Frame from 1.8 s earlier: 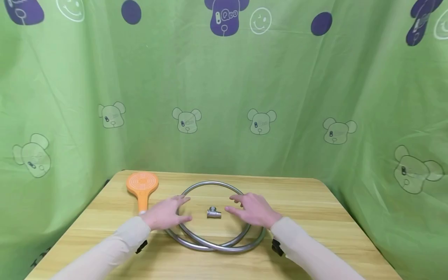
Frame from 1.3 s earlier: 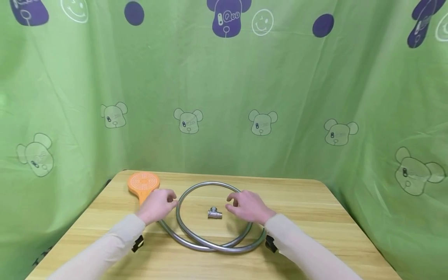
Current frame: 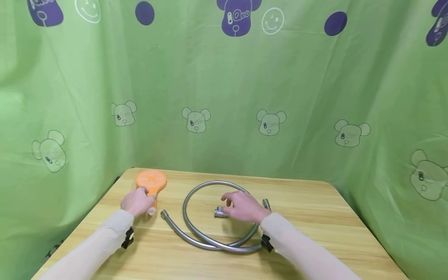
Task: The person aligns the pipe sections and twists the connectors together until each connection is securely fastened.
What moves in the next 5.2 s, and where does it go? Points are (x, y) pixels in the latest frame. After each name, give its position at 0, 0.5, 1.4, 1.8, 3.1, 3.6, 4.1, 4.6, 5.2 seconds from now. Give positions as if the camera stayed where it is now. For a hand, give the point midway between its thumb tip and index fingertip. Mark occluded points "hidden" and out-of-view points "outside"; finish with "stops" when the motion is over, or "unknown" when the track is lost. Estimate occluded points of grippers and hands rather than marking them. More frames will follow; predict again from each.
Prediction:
right hand: (232, 203) (233, 205) (224, 206) (216, 206) (184, 216) (180, 221) (184, 229) stops

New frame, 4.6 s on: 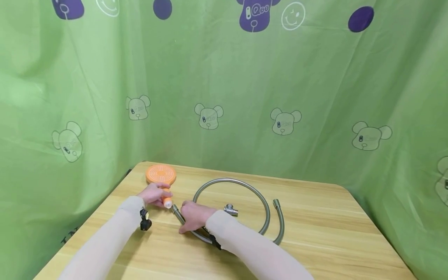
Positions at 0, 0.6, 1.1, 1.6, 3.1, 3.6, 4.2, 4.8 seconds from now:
orange shower head: (162, 180) (162, 180) (162, 180) (158, 180) (150, 165) (152, 165) (148, 159) (149, 156)
left hand: (183, 191) (183, 190) (182, 190) (180, 189) (177, 177) (177, 177) (177, 172) (178, 170)
right hand: (195, 227) (195, 226) (197, 223) (196, 215) (187, 202) (187, 200) (186, 196) (185, 197)

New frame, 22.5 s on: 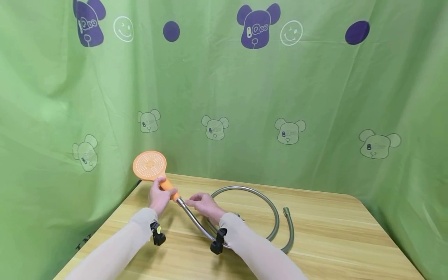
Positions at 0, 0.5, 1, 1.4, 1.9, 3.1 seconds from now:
orange shower head: (153, 171) (153, 175) (155, 178) (155, 181) (157, 184) (158, 189)
left hand: (183, 183) (183, 186) (184, 189) (184, 191) (185, 194) (186, 199)
right hand: (199, 201) (214, 200) (230, 199) (239, 202) (243, 204) (247, 203)

